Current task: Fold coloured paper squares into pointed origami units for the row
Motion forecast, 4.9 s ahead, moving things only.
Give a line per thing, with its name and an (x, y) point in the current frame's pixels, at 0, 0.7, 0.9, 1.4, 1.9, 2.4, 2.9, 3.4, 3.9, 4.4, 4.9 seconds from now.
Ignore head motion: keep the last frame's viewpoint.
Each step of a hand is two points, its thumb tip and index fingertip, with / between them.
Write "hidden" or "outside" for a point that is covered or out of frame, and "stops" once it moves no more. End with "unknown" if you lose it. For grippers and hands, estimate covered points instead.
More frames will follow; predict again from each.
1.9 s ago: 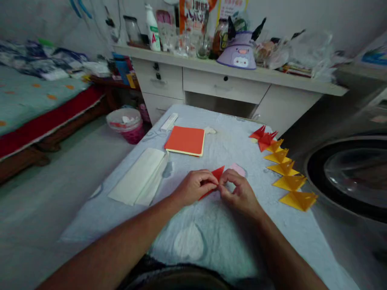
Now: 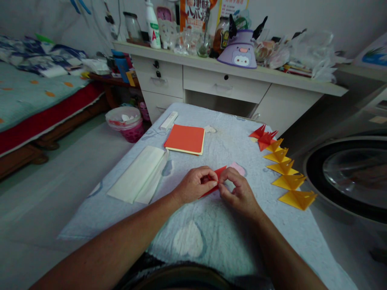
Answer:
red origami unit: (218, 176) (218, 176) (219, 176) (210, 188) (212, 186) (212, 186) (213, 186) (213, 185) (213, 182) (213, 183) (215, 187)
left hand: (217, 183)/(216, 185) (217, 183)/(217, 184) (217, 182)/(217, 184) (217, 179)/(216, 179) (217, 180)/(218, 180) (218, 180)/(220, 176) (220, 181)/(219, 181) (219, 183)/(216, 184) (215, 179)/(217, 179) (213, 177)/(217, 178) (212, 180)/(209, 154)
right hand: (220, 185)/(220, 187) (221, 184)/(220, 185) (221, 185)/(220, 186) (215, 185)/(213, 183) (216, 183)/(215, 184) (217, 181)/(217, 183) (220, 180)/(218, 181) (223, 181)/(224, 185) (226, 179)/(226, 183) (227, 174)/(222, 173) (220, 181)/(211, 179)

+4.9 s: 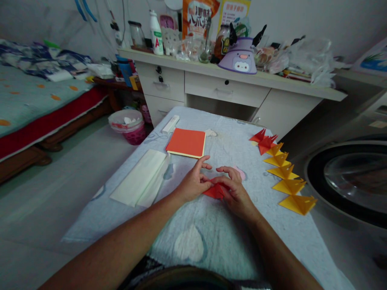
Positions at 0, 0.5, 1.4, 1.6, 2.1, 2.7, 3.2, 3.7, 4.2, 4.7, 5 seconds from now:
red origami unit: (215, 191) (218, 177) (215, 178) (216, 177) (216, 181) (255, 164) (268, 156) (269, 151) stops
left hand: (213, 184)/(209, 158) (211, 178)/(210, 162) (208, 181)/(212, 179) (211, 179)/(212, 176) (212, 178)/(212, 174) (212, 180)/(212, 174) (214, 182)/(213, 180) (213, 183)/(213, 183) stops
right hand: (220, 185)/(212, 183) (225, 179)/(224, 179) (224, 184)/(222, 183) (222, 182)/(221, 181) (221, 182)/(221, 183) (263, 168)/(261, 166) (275, 161)/(272, 160) (278, 154)/(278, 150) (251, 160)/(253, 157) (252, 162)/(254, 162) (233, 174)/(232, 166)

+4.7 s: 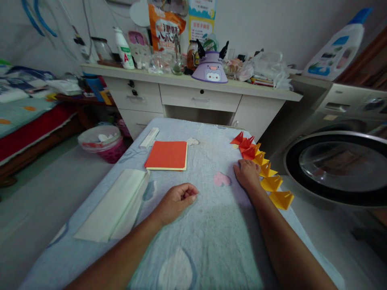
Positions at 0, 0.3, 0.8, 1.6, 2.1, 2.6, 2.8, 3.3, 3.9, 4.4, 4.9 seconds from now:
stack of coloured paper squares: (167, 155) (167, 155) (167, 155) (167, 155) (167, 155) (168, 153) (168, 153) (172, 151) (203, 179) (204, 180) (187, 158)
creased yellow paper square: hidden hidden hidden hidden hidden hidden hidden hidden (205, 176) (205, 177) (189, 155)
left hand: (197, 197)/(198, 196) (197, 198)/(198, 197) (198, 209)/(202, 210) (166, 169)/(178, 159) (170, 168)/(180, 162) (171, 164)/(180, 160) (171, 162)/(177, 158) (174, 159)/(180, 157) (198, 171)/(200, 160) (197, 181)/(189, 168) (182, 158)/(175, 147)
right hand: (235, 165)/(237, 164) (218, 180)/(216, 173) (211, 185)/(210, 179) (211, 185)/(210, 179) (211, 186)/(211, 179) (211, 186)/(211, 179) (211, 185)/(210, 179) (211, 185)/(211, 178) (221, 177)/(217, 169) (216, 178)/(217, 170) (217, 178)/(221, 167)

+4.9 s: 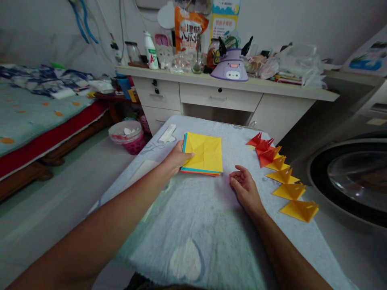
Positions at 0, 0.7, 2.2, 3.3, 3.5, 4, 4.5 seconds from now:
stack of coloured paper squares: (202, 155) hidden (181, 152) stops
creased yellow paper square: (203, 152) hidden (184, 149) (183, 146) (183, 144) (184, 142) (218, 184)
right hand: (230, 177)/(235, 168) (229, 180)/(231, 170) (228, 181)/(228, 172) (227, 181)/(227, 172) (227, 182)/(227, 172) (228, 181)/(228, 171) (247, 177)/(242, 166)

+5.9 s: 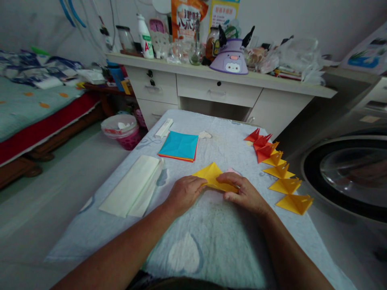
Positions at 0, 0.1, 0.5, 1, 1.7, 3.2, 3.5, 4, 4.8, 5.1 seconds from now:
creased yellow paper square: (213, 177) (212, 177) (212, 182) (219, 176) (213, 178) (214, 183) (214, 187) (212, 188) (213, 189) (211, 187)
left hand: (203, 186)/(208, 184) (204, 186)/(208, 185) (195, 190)/(205, 185) (196, 179)/(201, 176) (200, 174)/(201, 168) (202, 185)/(206, 181) (203, 188)/(204, 187) (199, 188)/(199, 171) (207, 198)/(216, 197) (211, 203)/(214, 200)
right hand: (222, 195)/(216, 182) (221, 199)/(216, 183) (222, 194)/(218, 188) (232, 178)/(228, 177) (229, 177)/(230, 167) (228, 194)/(220, 192) (229, 191)/(226, 193) (229, 189)/(229, 175) (229, 189)/(231, 173) (221, 194)/(217, 194)

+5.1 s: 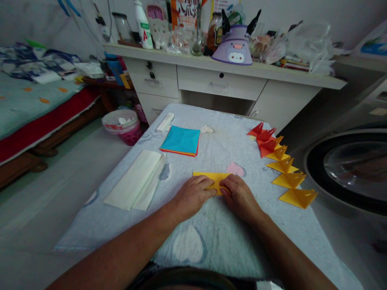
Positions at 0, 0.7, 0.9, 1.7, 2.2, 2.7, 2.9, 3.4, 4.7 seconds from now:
creased yellow paper square: (213, 181) (210, 182) (210, 183) (215, 183) (216, 184) (216, 183) (218, 182) (222, 179) (218, 178)
left hand: (213, 197)/(217, 194) (195, 202)/(201, 197) (196, 200)/(198, 199) (204, 194)/(206, 174) (204, 193)/(207, 176) (205, 190)/(203, 166) (206, 195)/(206, 173) (206, 192)/(212, 181) (200, 184)/(209, 181)
right hand: (223, 188)/(219, 188) (208, 191)/(220, 180) (211, 191)/(223, 177) (236, 193)/(237, 165) (235, 185)/(236, 168) (237, 179)/(235, 176) (241, 176)/(239, 174) (247, 174)/(246, 174) (229, 191)/(222, 187)

